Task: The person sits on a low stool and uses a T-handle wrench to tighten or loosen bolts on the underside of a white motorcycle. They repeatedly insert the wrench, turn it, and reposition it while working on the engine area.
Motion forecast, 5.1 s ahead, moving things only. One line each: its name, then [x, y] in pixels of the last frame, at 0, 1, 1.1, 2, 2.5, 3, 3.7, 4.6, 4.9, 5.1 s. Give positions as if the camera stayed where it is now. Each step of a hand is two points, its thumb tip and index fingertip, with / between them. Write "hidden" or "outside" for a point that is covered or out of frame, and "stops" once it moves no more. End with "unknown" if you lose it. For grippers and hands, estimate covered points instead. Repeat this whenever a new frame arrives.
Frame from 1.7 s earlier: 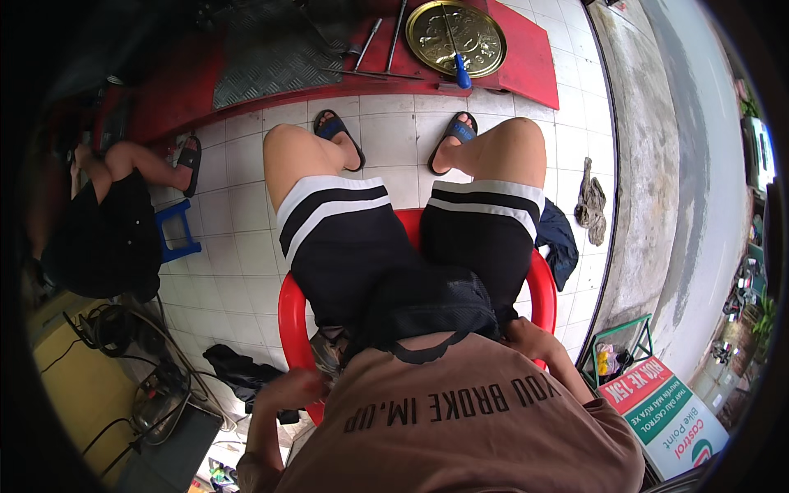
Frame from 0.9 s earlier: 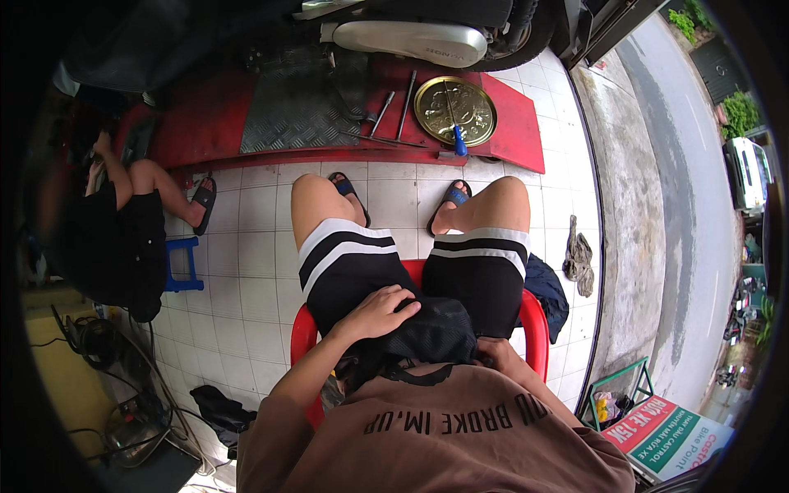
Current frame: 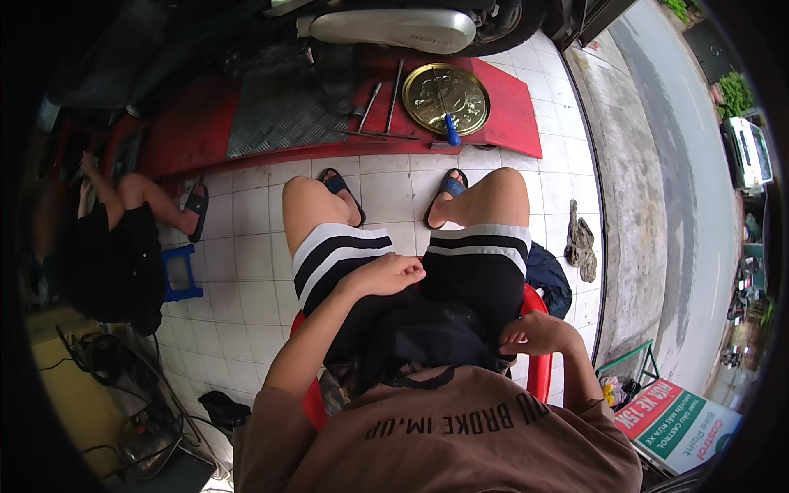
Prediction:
long steel T-handle wrench: [393, 101] [393, 101] [393, 101] [394, 95] [395, 98] [381, 94] [371, 91] [365, 93] [373, 90] [359, 95]
left hand: [421, 274]/[419, 273] [360, 127]/[361, 126] [360, 129]/[360, 127] [391, 128]/[395, 132] [408, 119]/[400, 123] [405, 134]/[399, 135] [386, 141]/[374, 135] [384, 171]/[378, 161] [384, 160]/[377, 153] [380, 155]/[372, 152]
right hand: [503, 351]/[506, 345] [416, 122]/[415, 122] [415, 123]/[415, 122] [420, 124]/[420, 124] [429, 80]/[420, 89] [377, 87]/[375, 99] [362, 76]/[358, 84] [371, 88]/[369, 98] [374, 80]/[372, 91] [355, 88]/[355, 98]

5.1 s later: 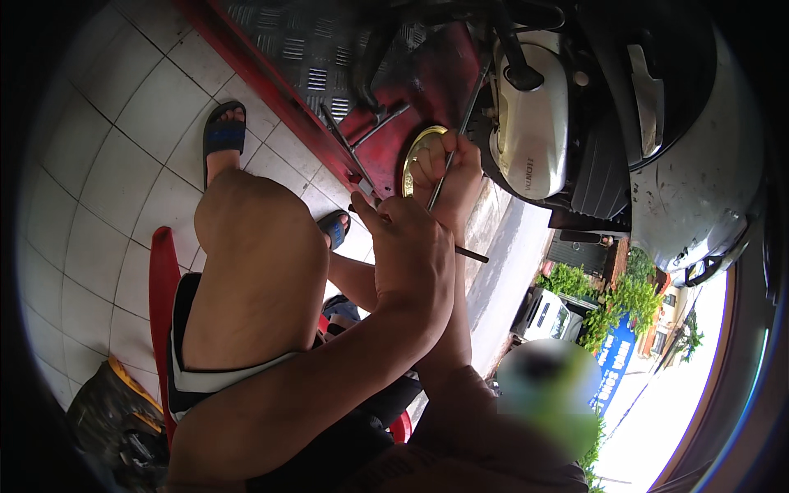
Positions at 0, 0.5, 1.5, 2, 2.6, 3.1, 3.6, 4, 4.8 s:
long steel T-handle wrench: [454, 148] [462, 129] [458, 118] [466, 111] [450, 181] [465, 172] [467, 121] [467, 100] [468, 100]
black motorcycle side stand: [508, 44] [508, 44] [508, 44] [508, 44] [451, 13] outside stops
left hand: [408, 242]/[400, 227] [396, 219]/[395, 201] [397, 199]/[397, 183] [391, 199]/[402, 170] [485, 52]/[458, 43] outside [409, 222]/[427, 195] [392, 202]/[421, 184] [455, 204]/[410, 162]
right hand: [457, 133]/[452, 148] [462, 113]/[450, 122] [471, 91]/[457, 103] [467, 86]/[454, 96] [434, 162]/[430, 178] [453, 164]/[444, 183] [475, 95]/[470, 109] [485, 75]/[480, 92] [484, 62]/[483, 70]

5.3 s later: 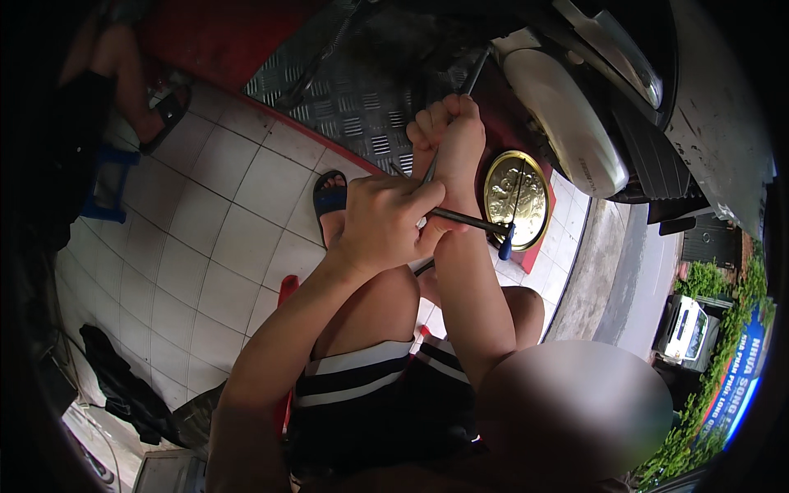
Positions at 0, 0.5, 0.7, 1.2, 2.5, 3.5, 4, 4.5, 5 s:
long steel T-handle wrench: [452, 123] [463, 119] [447, 105] [459, 116] [418, 109] [444, 112] [441, 110] [444, 113] [424, 109]
left hand: [472, 220]/[421, 212] [433, 182]/[400, 165] [399, 168]/[380, 154] [417, 176]/[393, 180] [343, 178]/[345, 195] [397, 206]/[398, 163] [393, 217]/[383, 175] [393, 201]/[376, 171] [379, 198]/[373, 207]
right hand: [462, 95]/[450, 110] [502, 204]/[459, 207] [454, 152]/[439, 208] [491, 155]/[470, 220] [408, 120]/[394, 131] [429, 111]/[418, 124] [437, 103]/[422, 118] [441, 101]/[428, 118] [416, 127]/[403, 135]

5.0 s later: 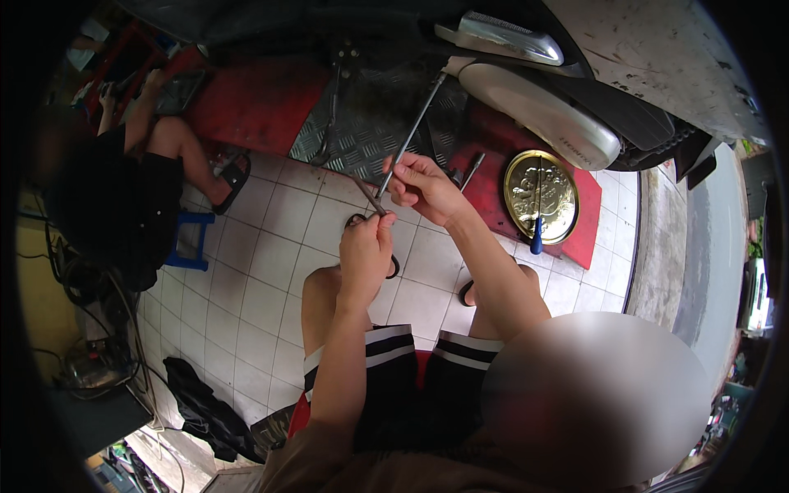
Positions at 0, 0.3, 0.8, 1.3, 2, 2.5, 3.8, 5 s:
long steel T-handle wrench: [407, 142] [410, 143] [408, 142] [416, 148] [415, 148] [425, 145] [426, 152] [415, 147]
left hand: [392, 215]/[393, 223] [397, 210]/[416, 206] [385, 218]/[392, 208] [404, 222]/[408, 223] [413, 229]/[416, 192] [428, 254]/[429, 216] [435, 251]/[425, 221] [409, 239]/[379, 196]
right hand: [401, 158]/[394, 166] [396, 170]/[391, 173] [396, 156]/[389, 164] [404, 171]/[396, 182] [402, 161]/[401, 171] [420, 150]/[414, 164] [425, 145]/[418, 154] [417, 137]/[410, 144]

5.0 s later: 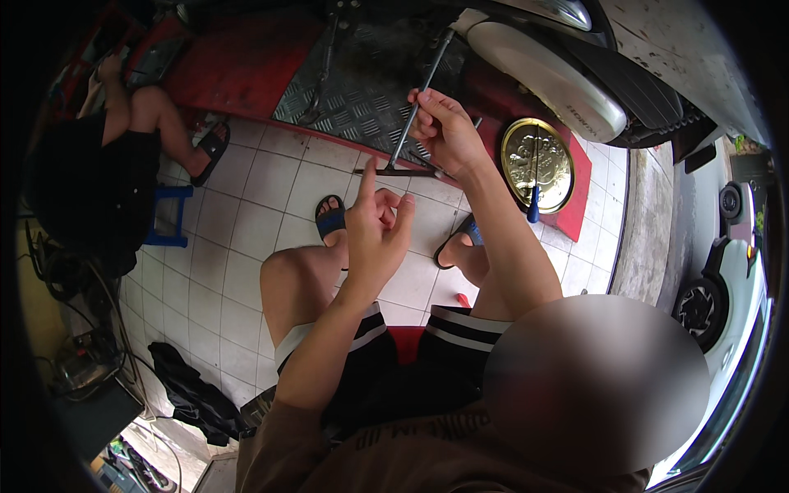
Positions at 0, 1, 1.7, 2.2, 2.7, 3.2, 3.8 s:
long steel T-handle wrench: [419, 104] [420, 105] [413, 108] [406, 120] [383, 147] [404, 154] [430, 121]
small metal bolt: hidden hidden hidden [450, 45] [444, 81] [513, 161] hidden
left hand: [411, 202]/[379, 155] [385, 162]/[398, 148] [372, 166]/[386, 152] [360, 171]/[374, 158] [325, 167]/[339, 166] [362, 164]/[372, 169] [389, 174]/[400, 177]
right hand: [421, 94]/[413, 101] [428, 84]/[419, 82] [457, 38]/[451, 33] [463, 30]/[451, 32] [456, 85]/[450, 91] [516, 161]/[516, 167] [448, 105]/[428, 110]

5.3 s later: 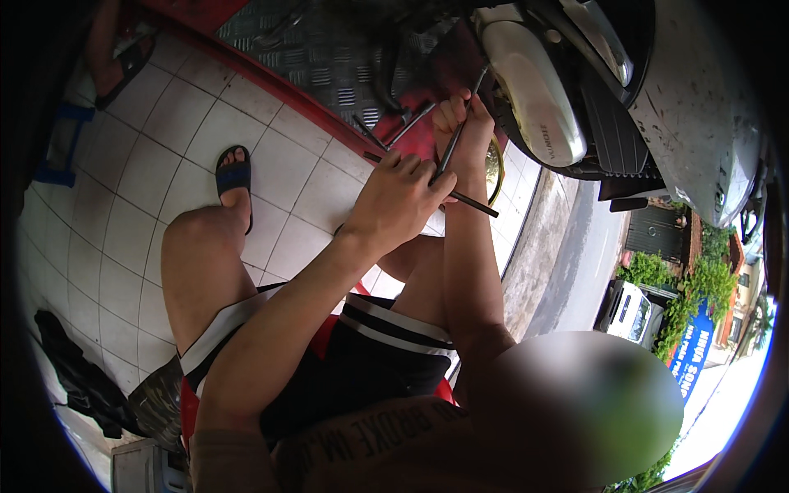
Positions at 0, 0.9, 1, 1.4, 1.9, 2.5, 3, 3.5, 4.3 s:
long steel T-handle wrench: [459, 129] [454, 117] [450, 114] [451, 114] [453, 112] [461, 121] [463, 119] stops
left hand: [426, 192]/[434, 183] [441, 200]/[421, 171] [438, 197]/[411, 162] [436, 188]/[397, 156] [434, 185]/[397, 160] [447, 189]/[414, 171] [427, 186]/[415, 180] [436, 175]/[430, 180] [450, 181]/[439, 169]
right hand: [472, 94]/[465, 96] [461, 89]/[456, 98] [459, 88]/[456, 94] [445, 109]/[437, 122] [445, 105]/[429, 119] [468, 138]/[452, 135] [470, 156]/[445, 198] [494, 146]/[448, 175] [452, 135]/[434, 159]

